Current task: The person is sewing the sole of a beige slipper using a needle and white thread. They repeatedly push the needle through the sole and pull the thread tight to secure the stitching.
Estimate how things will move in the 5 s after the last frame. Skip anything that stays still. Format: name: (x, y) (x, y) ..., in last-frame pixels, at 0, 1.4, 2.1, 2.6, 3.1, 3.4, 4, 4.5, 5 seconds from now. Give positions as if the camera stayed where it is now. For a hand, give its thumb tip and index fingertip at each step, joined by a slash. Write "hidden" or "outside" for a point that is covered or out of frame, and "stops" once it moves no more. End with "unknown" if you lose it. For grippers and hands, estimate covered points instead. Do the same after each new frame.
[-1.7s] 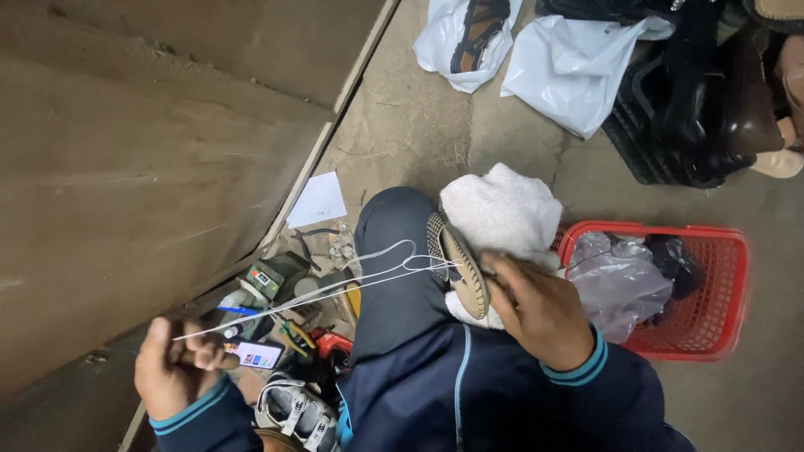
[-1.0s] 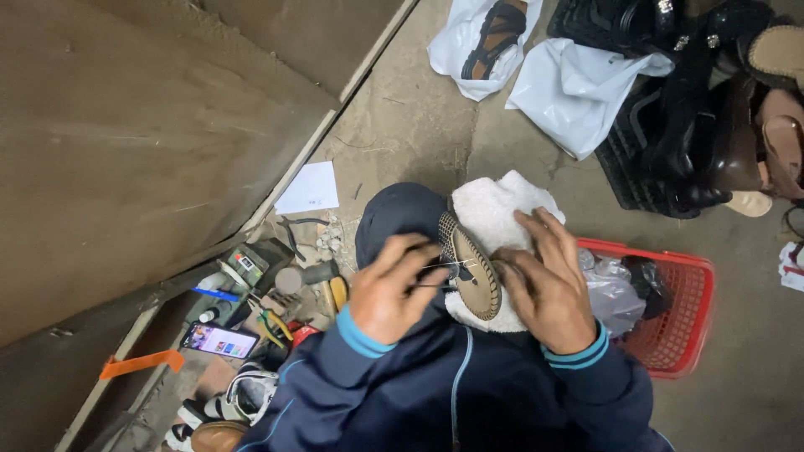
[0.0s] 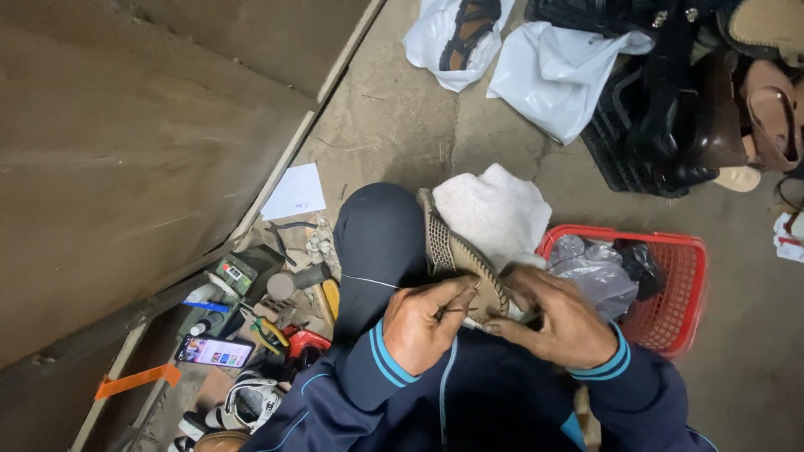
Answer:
beige slipper: (465, 261) (503, 253) (505, 248) (491, 246) (481, 239) (464, 252) (453, 263) (448, 263) (458, 265)
sewing awl needle: (452, 310) hidden hidden hidden hidden (447, 254) (452, 262) (442, 266) (357, 281)
white thread: (374, 281) (455, 255) (460, 249) (491, 250) (486, 258) (483, 264) (477, 275) (467, 271) (407, 269)
left hand: (466, 298)/(476, 277) (505, 290)/(518, 256) (504, 279)/(521, 250) (459, 275)/(485, 250) (474, 263)/(493, 244) (441, 263)/(447, 251) (441, 269)/(437, 266) (444, 284)/(432, 263) (389, 292)/(344, 290)
right hand: (491, 324)/(513, 304) (533, 269)/(519, 249) (536, 267)/(526, 257) (496, 268)/(506, 273) (484, 261)/(500, 272) (491, 273)/(505, 273) (508, 317)/(498, 319) (472, 291)/(468, 252) (489, 280)/(483, 273)

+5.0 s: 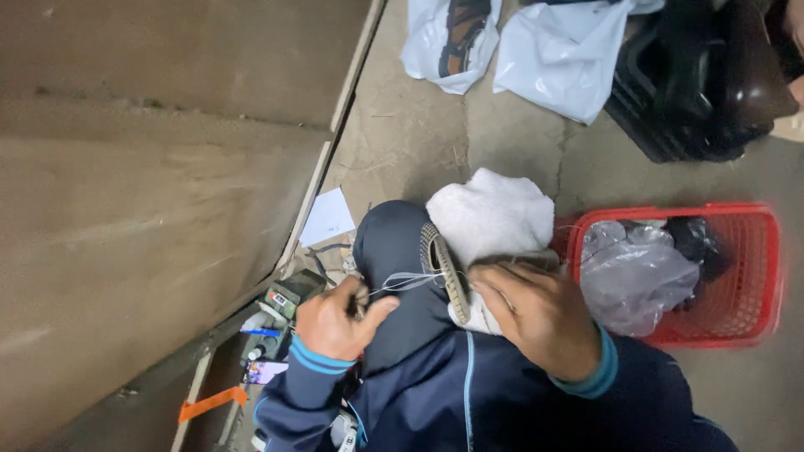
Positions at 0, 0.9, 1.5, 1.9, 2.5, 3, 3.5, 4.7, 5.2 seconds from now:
beige slipper: (446, 271) (435, 270) (453, 269) (457, 266) (445, 273) (454, 268) (456, 264) (468, 259) (475, 252)
sewing awl needle: (364, 296) (382, 299) (433, 289) (438, 287) (247, 368) (425, 302) (440, 317) (488, 317) (478, 303)
white thread: (404, 280) (422, 274) (442, 273) (447, 266) (361, 303) (442, 272) (384, 290) (391, 285) (382, 286)
left hand: (395, 304)/(355, 307) (405, 290)/(403, 297) (434, 291)/(422, 308) (448, 275)/(450, 280) (255, 365)/(248, 371) (436, 292)/(430, 259) (454, 302)/(460, 281) (471, 298)/(487, 272) (481, 286)/(492, 265)
right hand: (479, 283)/(472, 276) (455, 317)/(460, 267) (466, 313)/(495, 287) (469, 307)/(490, 286) (510, 254)/(514, 237) (481, 268)/(482, 262) (596, 296)/(569, 309) (505, 310)/(507, 275) (512, 298)/(515, 284)

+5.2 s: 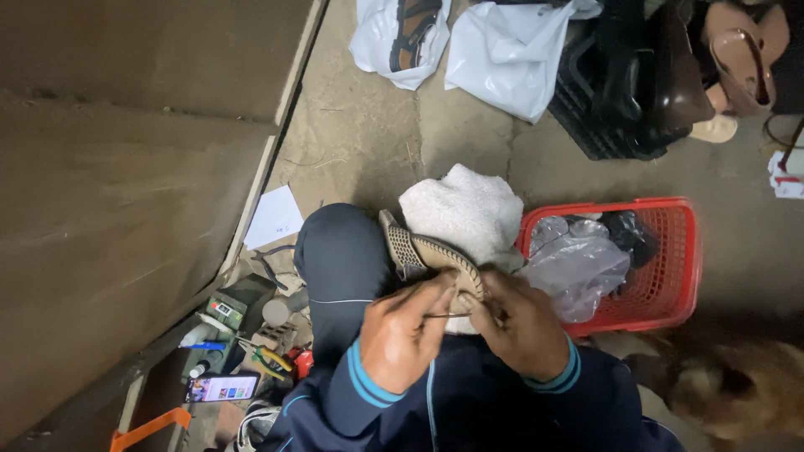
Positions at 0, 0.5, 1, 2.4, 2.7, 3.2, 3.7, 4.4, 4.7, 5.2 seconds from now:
beige slipper: (437, 260) (460, 258) (465, 254) (406, 271) (408, 273) (409, 276) (410, 274) (399, 277) (404, 269) (412, 272)
sewing awl needle: (442, 315) hidden hidden (386, 266) (388, 269) (388, 274) (317, 283) (340, 303) (359, 303) (360, 256)
white thread: (342, 301) (404, 268) (412, 264) hidden hidden (426, 265) (367, 274) (376, 269) (391, 264) (400, 272)
left hand: (445, 297)/(455, 275) (460, 303)/(471, 269) (473, 288)/(484, 258) (376, 271)/(386, 275) (389, 274)/(392, 277) (396, 278)/(396, 276) (354, 287)/(312, 289) (368, 292)/(360, 294) (389, 295)/(389, 298) (386, 254)/(382, 268)
right hand: (474, 304)/(476, 290) (493, 271)/(489, 256) (498, 269)/(485, 252) (496, 233)/(494, 241) (431, 265)/(429, 241) (438, 267)/(422, 248) (440, 276)/(430, 243) (454, 324)/(443, 321) (409, 297)/(417, 248) (433, 291)/(447, 276)

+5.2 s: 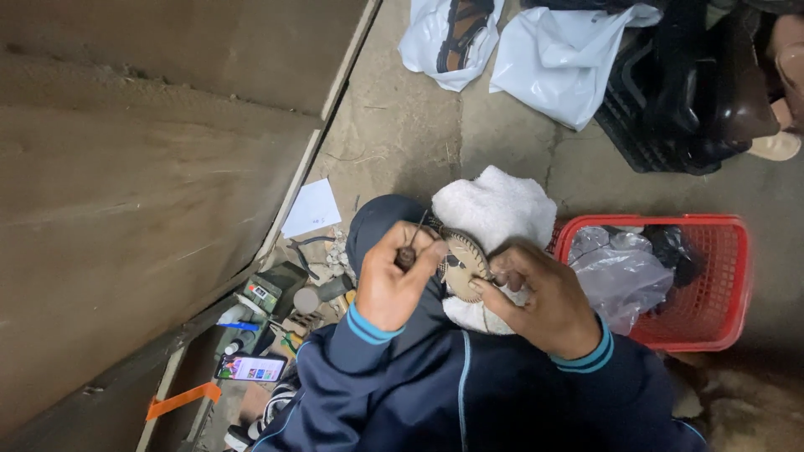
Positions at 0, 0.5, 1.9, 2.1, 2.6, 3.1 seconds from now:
sewing awl needle: (412, 242) (445, 258) (434, 284) (427, 292) (444, 294) (457, 295)
white thread: (450, 261) (456, 253) (441, 257) (446, 267) (373, 292) (376, 294)
left hand: (438, 242)/(433, 255) (435, 252)/(447, 255) (436, 283)/(432, 246) (426, 289)/(442, 269) (458, 284)/(464, 266) (464, 288)/(473, 261)
right hand: (479, 284)/(495, 270) (482, 283)/(495, 268) (536, 239)/(558, 210) (476, 264)/(471, 241) (566, 262)/(551, 247) (486, 302)/(489, 277)

